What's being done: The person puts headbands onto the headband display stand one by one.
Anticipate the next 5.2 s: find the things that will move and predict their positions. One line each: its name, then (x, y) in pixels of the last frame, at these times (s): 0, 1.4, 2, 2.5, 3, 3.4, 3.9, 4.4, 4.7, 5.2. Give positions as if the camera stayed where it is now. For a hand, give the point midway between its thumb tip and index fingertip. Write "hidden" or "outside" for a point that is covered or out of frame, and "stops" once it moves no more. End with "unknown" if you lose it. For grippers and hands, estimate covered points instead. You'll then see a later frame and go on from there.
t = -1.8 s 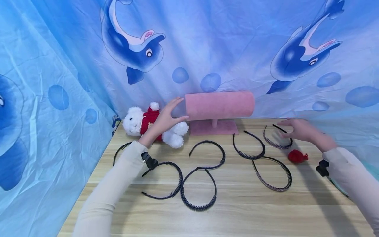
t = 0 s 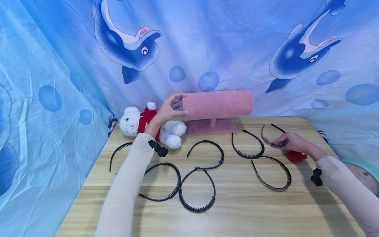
beaded patterned headband: (276, 145) (269, 122) (272, 111) (270, 105) (273, 101) (266, 100) (259, 101) (256, 101) (253, 101) (252, 101)
right hand: (275, 148) (269, 123) (271, 110) (270, 105) (271, 98) (264, 95) (255, 92) (251, 92) (249, 92) (248, 97)

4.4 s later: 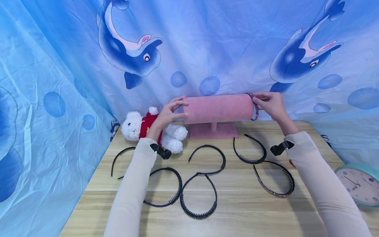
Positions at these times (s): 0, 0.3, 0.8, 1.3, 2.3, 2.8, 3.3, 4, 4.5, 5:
beaded patterned headband: (256, 105) (254, 105) (253, 105) (252, 105) (251, 105) (250, 106) (250, 106) (239, 107) (234, 106) (225, 106)
right hand: (252, 97) (250, 96) (249, 101) (249, 104) (248, 106) (246, 106) (245, 105) (235, 105) (230, 103) (220, 103)

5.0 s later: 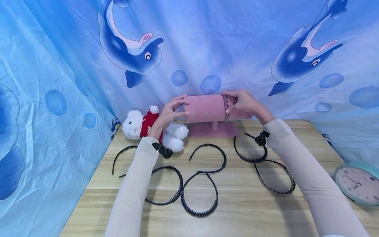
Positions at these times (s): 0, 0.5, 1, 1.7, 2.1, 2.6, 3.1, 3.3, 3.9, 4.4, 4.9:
beaded patterned headband: (226, 105) (220, 106) (214, 106) (208, 106) (201, 106) (194, 107) stops
right hand: (221, 102) (215, 101) (210, 101) (203, 102) (196, 103) (189, 105) (188, 105) (189, 105) (191, 106) (205, 121) (230, 138)

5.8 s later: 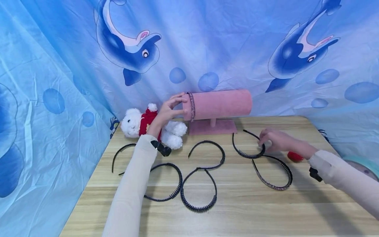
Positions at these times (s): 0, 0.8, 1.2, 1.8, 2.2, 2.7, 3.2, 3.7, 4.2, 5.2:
black toothed headband: (253, 157) (253, 156) (252, 155) (250, 147) (247, 139) (253, 126) (263, 117) (268, 111) (261, 108) (248, 102)
right hand: (261, 151) (259, 154) (262, 151) (261, 145) (258, 139) (261, 128) (270, 121) (274, 116) (264, 109) (250, 104)

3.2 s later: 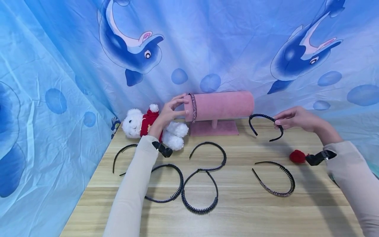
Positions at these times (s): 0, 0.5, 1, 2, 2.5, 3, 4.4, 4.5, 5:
black toothed headband: (267, 117) (272, 111) (266, 108) (253, 102) (253, 103) (252, 103) (244, 103) (242, 103) (230, 104)
right hand: (273, 122) (277, 118) (267, 111) (253, 105) (252, 105) (249, 102) (240, 102) (238, 102) (226, 102)

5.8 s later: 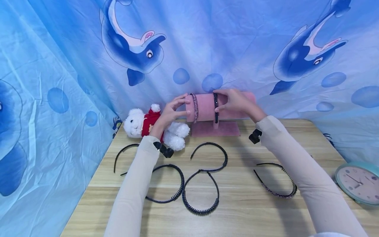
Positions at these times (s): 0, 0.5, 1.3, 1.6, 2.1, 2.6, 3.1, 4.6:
black toothed headband: (216, 105) (213, 105) (201, 106) stops
right hand: (212, 101) (208, 101) (195, 104) (195, 104) (196, 105) (204, 116) (217, 142) (223, 160)

